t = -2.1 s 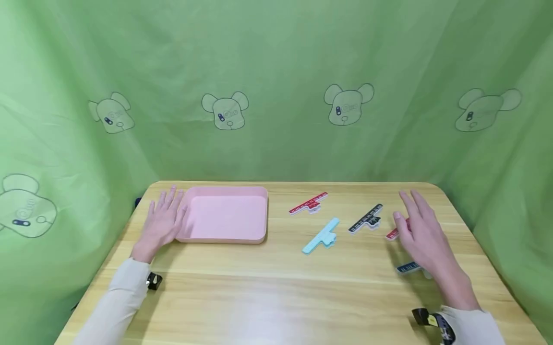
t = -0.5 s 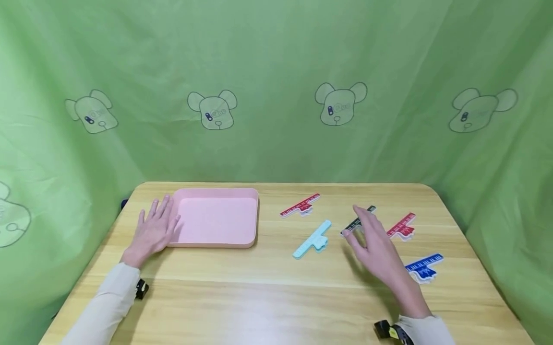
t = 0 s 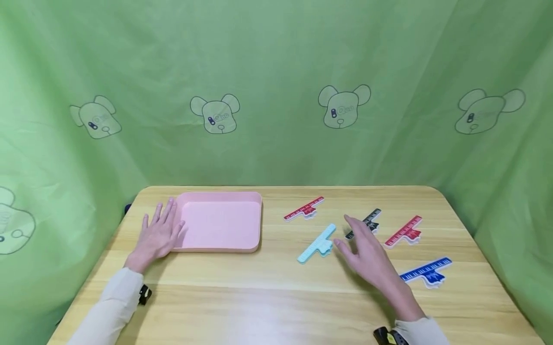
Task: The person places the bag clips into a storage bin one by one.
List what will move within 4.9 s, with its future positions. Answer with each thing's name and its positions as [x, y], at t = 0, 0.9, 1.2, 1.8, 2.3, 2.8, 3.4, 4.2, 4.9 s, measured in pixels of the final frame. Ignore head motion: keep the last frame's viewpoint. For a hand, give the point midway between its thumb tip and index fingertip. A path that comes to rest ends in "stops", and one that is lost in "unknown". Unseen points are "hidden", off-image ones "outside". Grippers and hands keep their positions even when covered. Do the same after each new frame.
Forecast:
right hand: [352, 226] [342, 232] [341, 235] [336, 242] [335, 244] [337, 244] [339, 244] [339, 240] [333, 236]

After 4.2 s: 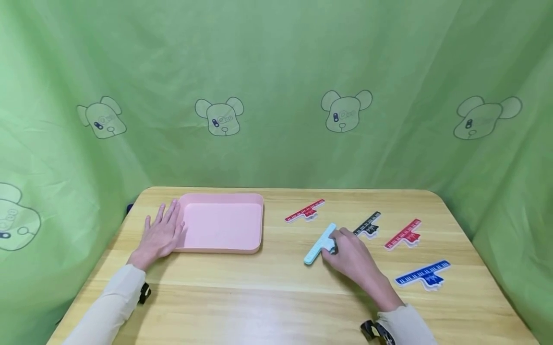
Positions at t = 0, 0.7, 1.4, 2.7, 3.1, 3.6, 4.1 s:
light blue bag clip: [321, 244] [316, 238] [315, 238] [297, 228] [293, 225] [286, 222] [278, 220]
right hand: [340, 242] [334, 238] [333, 236] [314, 227] [309, 224] [303, 222] [296, 219]

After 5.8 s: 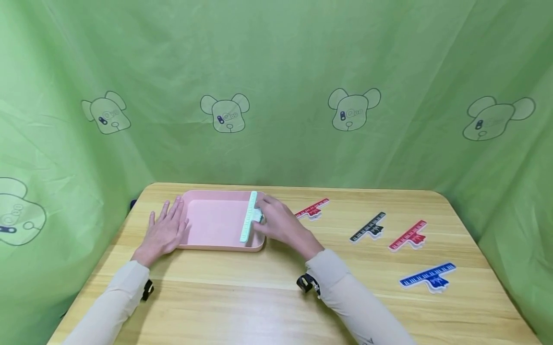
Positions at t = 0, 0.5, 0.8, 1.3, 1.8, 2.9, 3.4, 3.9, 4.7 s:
light blue bag clip: [251, 216] [247, 216] [243, 216] [237, 217] [230, 222] [223, 227] [219, 227] stops
pink plastic tray: [222, 220] [222, 220] [222, 220] [230, 223] hidden [246, 225] stops
right hand: [269, 214] [265, 214] [261, 214] [255, 215] [248, 220] [242, 230] [238, 229] [234, 229] [244, 212]

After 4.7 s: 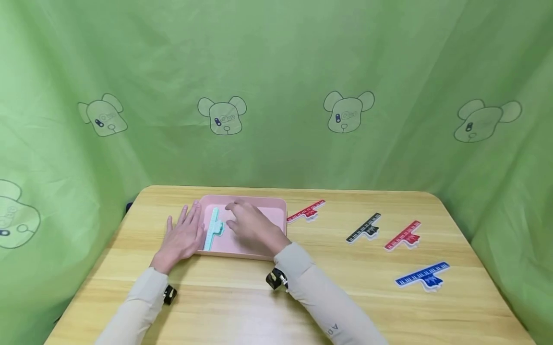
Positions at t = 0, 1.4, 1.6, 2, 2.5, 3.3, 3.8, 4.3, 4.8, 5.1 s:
right hand: [241, 214] [296, 204] [304, 202] [312, 204] [319, 209] [320, 211] [322, 213] [320, 217] [325, 220] [326, 220]

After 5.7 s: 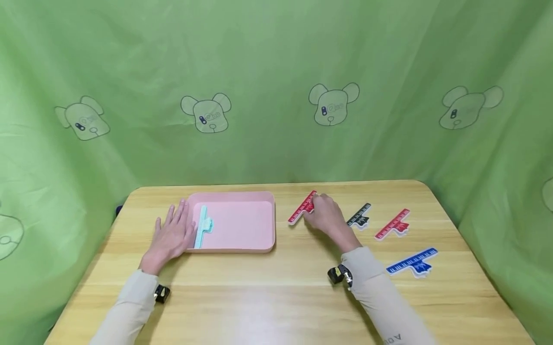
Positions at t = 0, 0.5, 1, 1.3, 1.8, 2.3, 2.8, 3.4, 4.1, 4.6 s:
red bag clip: [303, 207] [306, 206] [303, 203] [301, 202] [297, 200] [289, 201] [281, 203] [270, 203] [259, 207] [254, 211]
right hand: [320, 211] [324, 208] [320, 207] [317, 206] [314, 201] [306, 202] [299, 205] [288, 202] [276, 205] [271, 211]

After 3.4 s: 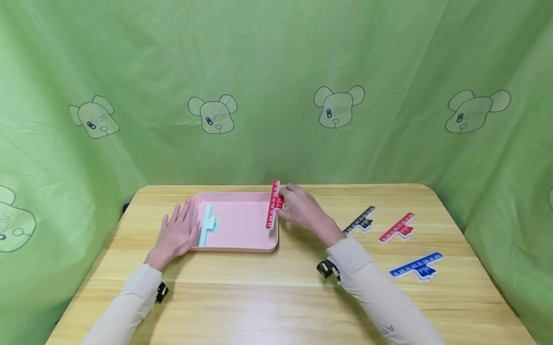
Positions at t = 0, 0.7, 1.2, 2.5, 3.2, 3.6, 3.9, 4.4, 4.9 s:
red bag clip: [274, 203] [262, 207] [257, 211] [235, 222] [230, 224] [226, 224] [221, 224] [213, 225] [211, 226]
right hand: [291, 203] [280, 206] [275, 211] [255, 223] [251, 225] [248, 225] [242, 227] [233, 228] [230, 229]

